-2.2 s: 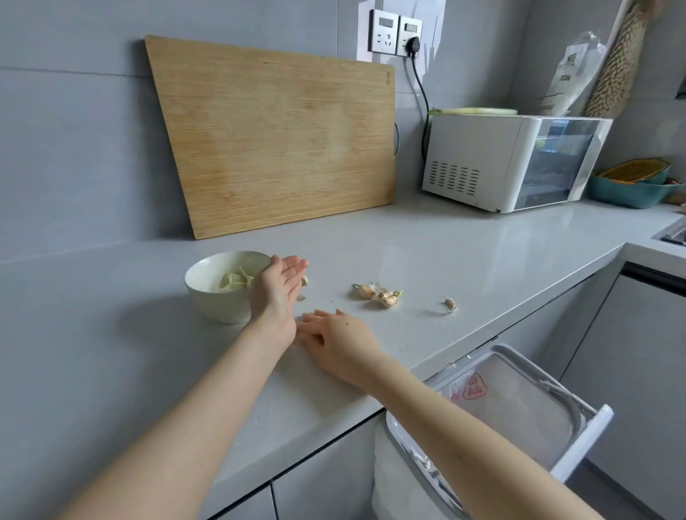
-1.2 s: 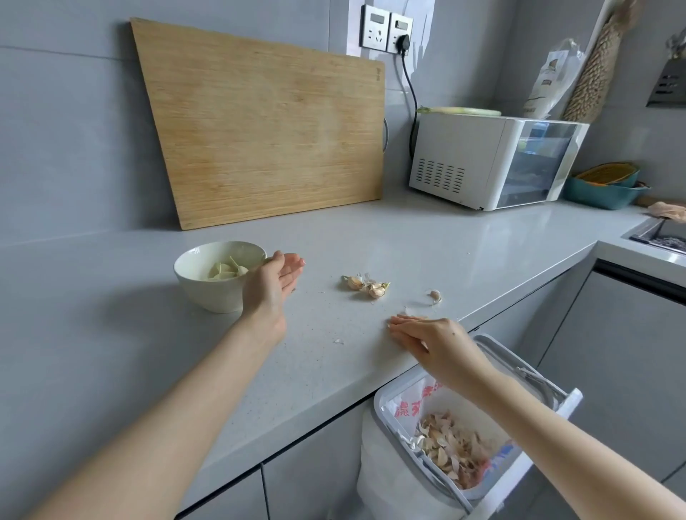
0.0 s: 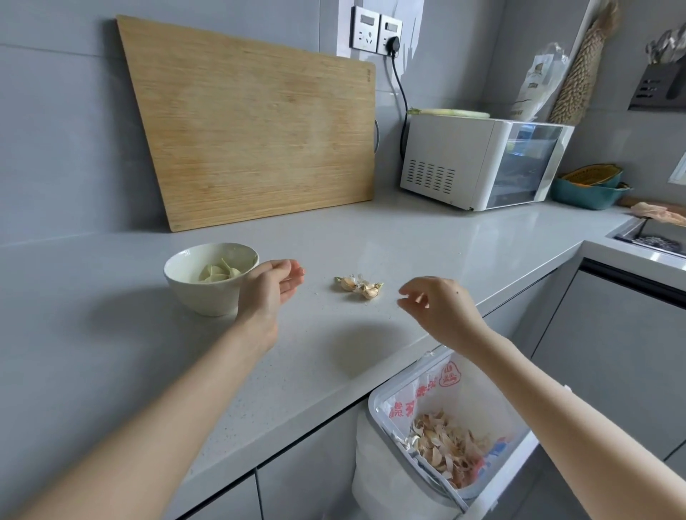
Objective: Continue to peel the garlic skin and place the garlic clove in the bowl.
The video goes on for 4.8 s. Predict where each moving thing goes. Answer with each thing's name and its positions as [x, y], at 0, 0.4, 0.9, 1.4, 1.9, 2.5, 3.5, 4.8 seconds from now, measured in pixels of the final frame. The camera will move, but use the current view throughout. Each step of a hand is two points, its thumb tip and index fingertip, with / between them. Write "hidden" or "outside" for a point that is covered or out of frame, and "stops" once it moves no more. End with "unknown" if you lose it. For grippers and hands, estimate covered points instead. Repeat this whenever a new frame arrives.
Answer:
sprouted garlic clove: [369, 292] [347, 292] [319, 293] [322, 288] [323, 287] [297, 278] [293, 273] hidden
sprouted garlic clove: [374, 287] hidden hidden hidden hidden [327, 300] [317, 308] [317, 308]
left hand: [286, 264]/[299, 265] [293, 273]/[303, 274] [319, 281]/[321, 286] [319, 285]/[310, 298] [323, 288]/[315, 301] [287, 266]/[298, 292] [288, 258]/[297, 285] [293, 275]/[293, 282]
right hand: [401, 298]/[398, 293] [366, 288]/[371, 290] [318, 279]/[306, 293] [320, 290]/[305, 299] [320, 293]/[308, 300] [333, 291]/[317, 289] [322, 274]/[308, 274] [299, 287]/[294, 297]

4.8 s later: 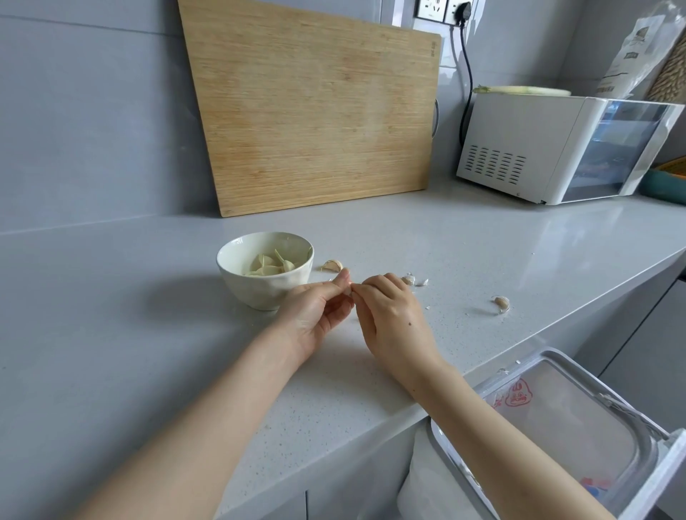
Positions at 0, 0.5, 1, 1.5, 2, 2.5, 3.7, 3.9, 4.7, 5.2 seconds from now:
sprouted garlic clove: hidden [361, 290] [361, 282] [353, 278] [368, 287] [371, 285] [365, 285] [366, 294] [375, 296] [364, 285]
left hand: [351, 272]/[351, 280] [361, 275]/[363, 280] [361, 284]/[366, 280] [356, 286]/[349, 275] [369, 288]/[358, 284] [374, 291]/[368, 280] [357, 272]/[349, 277] [366, 277]/[355, 284] [373, 295]/[374, 286] [368, 290]/[366, 280]
right hand: [359, 287]/[351, 296] [375, 280]/[368, 291] [405, 284]/[400, 304] [408, 282]/[407, 307] [376, 280]/[366, 286] [384, 281]/[377, 287] [368, 268]/[377, 307] [368, 285]/[380, 308] [384, 280]/[384, 306] [373, 285]/[364, 288]

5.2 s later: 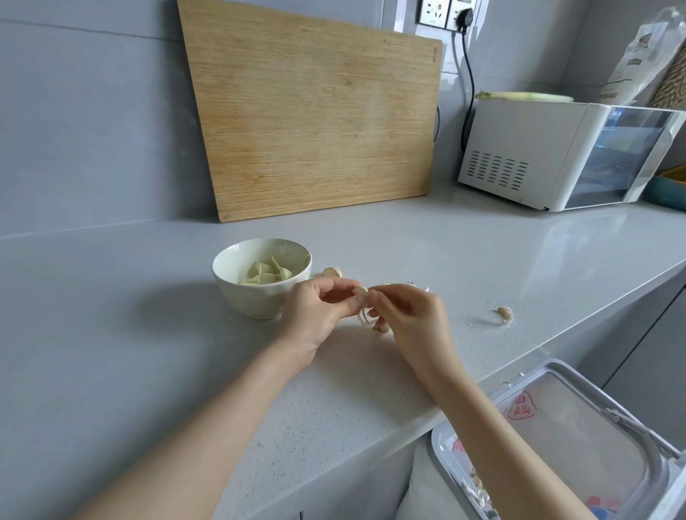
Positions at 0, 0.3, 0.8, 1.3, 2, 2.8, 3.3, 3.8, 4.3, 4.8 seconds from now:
sprouted garlic clove: [363, 294] [363, 297] [362, 301] [356, 282] [368, 279] [363, 280] [364, 285] [370, 294] [325, 230] hidden
left hand: [367, 299]/[365, 288] [372, 295]/[373, 287] [362, 303]/[363, 294] [362, 282]/[359, 270] [358, 278]/[360, 266] [364, 283]/[361, 273] [365, 287]/[362, 279] [369, 295]/[369, 283] [325, 225]/[325, 214] [283, 250]/[283, 238]
right hand: [372, 294]/[363, 297] [368, 289]/[361, 300] [371, 297]/[366, 319] [395, 297]/[407, 323] [375, 284]/[368, 302] [369, 288]/[371, 289] [370, 293]/[373, 298] [404, 279]/[399, 287] [412, 308]/[393, 285] [384, 301]/[380, 311]

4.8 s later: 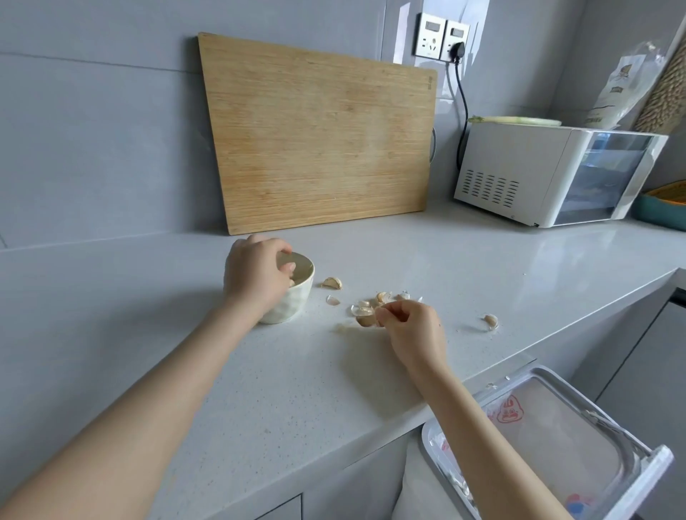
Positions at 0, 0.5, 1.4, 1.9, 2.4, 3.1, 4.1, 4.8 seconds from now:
sprouted garlic clove: [369, 319] [369, 305] [354, 303] [363, 308] [363, 306] [359, 303] [363, 309] [357, 299]
left hand: [289, 261]/[288, 250] [369, 300]/[366, 318] [358, 300]/[363, 307] [363, 304]/[372, 312] [365, 296]/[373, 305] [359, 298]/[359, 296] [364, 313]/[370, 314] [359, 303]/[358, 297]
right hand: [380, 309]/[376, 317] [375, 299]/[370, 302] [365, 312]/[362, 322] [389, 302]/[383, 308] [364, 297]/[354, 305] [368, 300]/[363, 315] [395, 304]/[398, 321] [367, 302]/[366, 319]

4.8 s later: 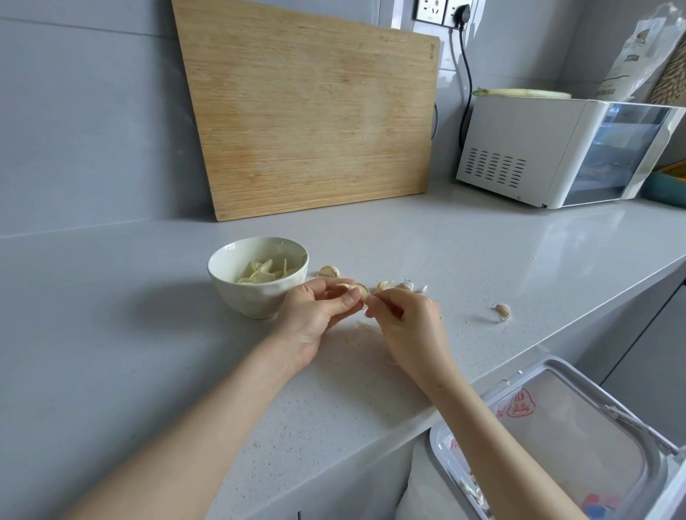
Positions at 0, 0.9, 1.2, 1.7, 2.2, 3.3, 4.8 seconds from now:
sprouted garlic clove: [357, 291] [368, 302] [364, 288] [364, 292] [360, 287] [356, 293] hidden
small garlic clove: [385, 286] [385, 286] [385, 286] [385, 286] [385, 286] [385, 286] [376, 270]
left hand: [359, 294]/[358, 288] [368, 301]/[369, 292] [360, 287]/[358, 278] [364, 291]/[363, 281] [361, 286]/[364, 282] [355, 293]/[374, 282] [346, 255]/[353, 280]
right hand: [368, 293]/[367, 312] [400, 298]/[408, 319] [409, 303]/[419, 319] [376, 289]/[365, 310] [362, 297]/[361, 301] [405, 292]/[399, 301] [374, 268]/[369, 270]

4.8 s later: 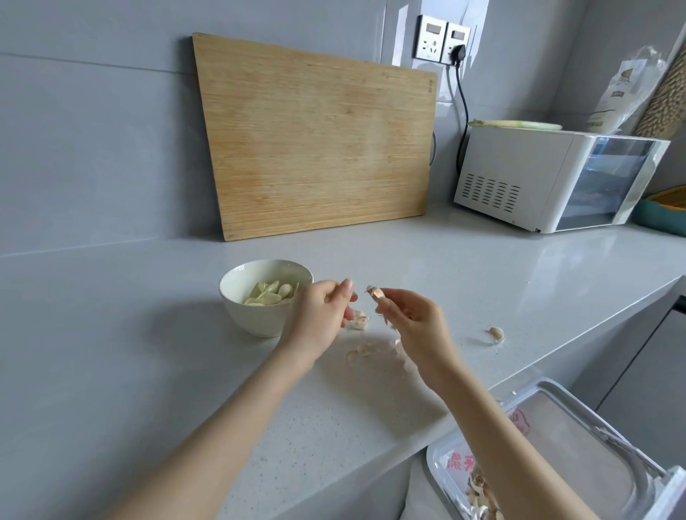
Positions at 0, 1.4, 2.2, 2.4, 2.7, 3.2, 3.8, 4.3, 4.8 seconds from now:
small garlic clove: [376, 294] [368, 315] [356, 310] [357, 315] [360, 319] [361, 321] [348, 323] [350, 324] [356, 328]
left hand: [348, 279]/[355, 303] [352, 300]/[359, 323] [356, 304]/[365, 310] [356, 310]/[365, 318] [359, 314]/[366, 322] [359, 323]/[366, 326] [355, 318]/[352, 321] [354, 310]/[349, 323] [360, 323]/[367, 329]
right hand: [374, 292]/[370, 294] [373, 314]/[373, 316] [368, 311]/[356, 316] [369, 318]/[360, 331] [371, 323]/[364, 334] [389, 313]/[380, 322] [355, 316]/[347, 312] [362, 320]/[351, 319] [386, 312]/[373, 314]

